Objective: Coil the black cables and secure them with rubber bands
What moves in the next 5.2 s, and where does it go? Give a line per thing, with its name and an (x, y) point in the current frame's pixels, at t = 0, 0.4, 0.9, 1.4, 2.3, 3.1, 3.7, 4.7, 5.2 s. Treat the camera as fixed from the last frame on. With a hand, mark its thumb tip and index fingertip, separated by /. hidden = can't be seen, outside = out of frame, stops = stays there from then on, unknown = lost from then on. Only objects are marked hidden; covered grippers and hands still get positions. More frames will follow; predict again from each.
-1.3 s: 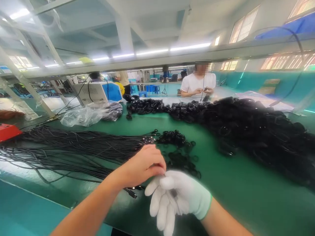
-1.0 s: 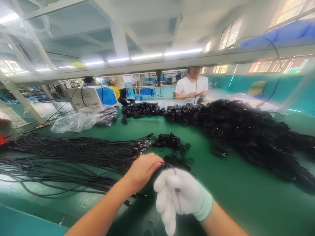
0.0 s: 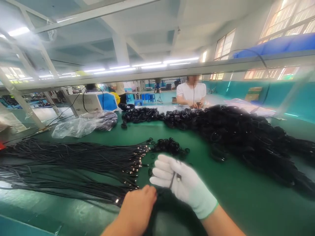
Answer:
black cable: (172, 180) (164, 200) (164, 187) (168, 186) (161, 191) (155, 203) (158, 206) (151, 215) (155, 231)
left hand: (154, 192)/(155, 200) (160, 180)/(158, 181) (157, 199)/(154, 203) (146, 186)/(151, 190) unknown
right hand: (171, 164)/(169, 170) (168, 202)/(150, 206) (160, 178)/(153, 174) (167, 169)/(157, 165) (162, 176)/(152, 169) (151, 197)/(143, 196) (155, 203)/(147, 211) (145, 234)/(133, 227) (158, 221)/(145, 216)

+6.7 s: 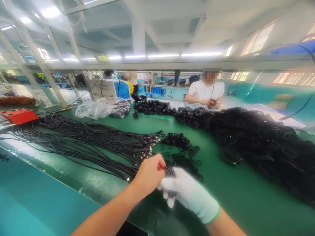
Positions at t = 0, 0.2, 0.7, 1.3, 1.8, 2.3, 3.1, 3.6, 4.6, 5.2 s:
black cable: (170, 180) (172, 180) (183, 164) (184, 165) (184, 169) (172, 172) (183, 171) (176, 165) (168, 167) (187, 148)
black rubber band: hidden hidden hidden (169, 168) (170, 181) (174, 186) hidden hidden hidden hidden
left hand: (165, 173)/(164, 172) (162, 169)/(163, 168) (160, 156)/(162, 155) (172, 166)/(168, 172) (165, 187)/(164, 185) (174, 192)/(176, 166) (171, 162)/(173, 156) (171, 161)/(178, 152) (160, 166)/(168, 161) (147, 156)/(147, 153)
right hand: (161, 186)/(159, 184) (165, 181)/(162, 180) (175, 162)/(175, 160) (175, 165)/(173, 161) (175, 179)/(171, 168) (166, 183)/(171, 155) (180, 183)/(172, 164) (179, 156)/(170, 161) (167, 182)/(164, 164) (188, 152)/(186, 147)

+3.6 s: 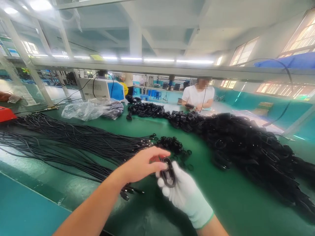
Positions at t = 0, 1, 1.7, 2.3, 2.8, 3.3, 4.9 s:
black cable: (168, 172) (160, 175) (179, 154) (191, 152) (201, 150) stops
black cable: hidden hidden hidden (95, 197) (150, 167) (169, 178) (178, 178)
left hand: (164, 167)/(170, 158) (152, 173)/(160, 167) (139, 162)/(138, 159) (81, 188)/(81, 187) (129, 152)/(135, 153) (166, 168)/(168, 175) (155, 190)/(155, 198)
right hand: (172, 161)/(162, 167) (158, 190)/(156, 171) (181, 157)/(179, 152) unknown

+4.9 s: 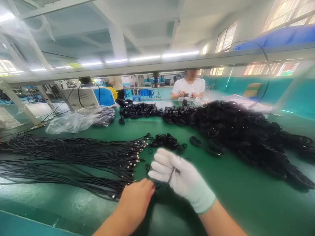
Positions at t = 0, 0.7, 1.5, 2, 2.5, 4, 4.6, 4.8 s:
black cable: (172, 175) (168, 183) (160, 191) (156, 196) (154, 201) (154, 212) (149, 202) (147, 205)
left hand: (152, 191)/(153, 199) (143, 175)/(146, 182) (147, 178)/(149, 185) (151, 199)/(146, 202) unknown
right hand: (171, 159)/(163, 160) (168, 172)/(157, 168) (156, 185)/(145, 181) (150, 193)/(142, 188) (153, 185)/(142, 176) (152, 202)/(138, 208) (142, 222)/outside (142, 232)/outside

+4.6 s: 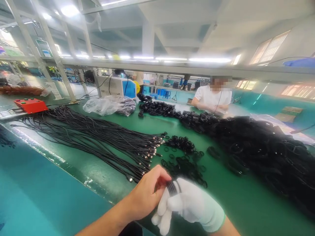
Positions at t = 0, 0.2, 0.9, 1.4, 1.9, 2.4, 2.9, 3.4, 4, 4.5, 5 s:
black cable: (173, 190) (172, 192) (177, 202) (173, 193) (177, 180) (175, 180) (177, 181) (192, 167) (193, 168) (191, 167) (179, 175)
black rubber band: hidden hidden hidden hidden hidden hidden hidden hidden (181, 169) (176, 177) (182, 189)
left hand: (167, 186)/(169, 182) (166, 185)/(170, 183) (171, 193)/(182, 193) (166, 179)/(179, 182) (170, 172)/(178, 169) (172, 171)/(172, 168) (169, 171)/(170, 166) (162, 170)/(163, 170) (176, 166)/(174, 172) (165, 182)/(170, 183) (179, 194)/(181, 173)
right hand: (170, 203)/(161, 216) (173, 210)/(163, 224) (171, 222)/outside (194, 183)/(181, 169) (175, 187)/(164, 173) (172, 181)/(165, 177) (172, 178)/(167, 179) (187, 159)/(185, 158) (193, 170)/(184, 165) (184, 177)/(180, 162) unknown

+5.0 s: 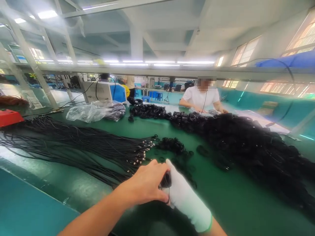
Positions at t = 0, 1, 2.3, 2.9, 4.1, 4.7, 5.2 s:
black cable: (166, 180) (171, 177) (163, 174) (162, 173) (191, 153) hidden hidden
left hand: (166, 201)/(169, 178) (166, 176)/(176, 170) (168, 167)/(165, 165) (163, 175)/(160, 179) (150, 169)/(152, 166) unknown

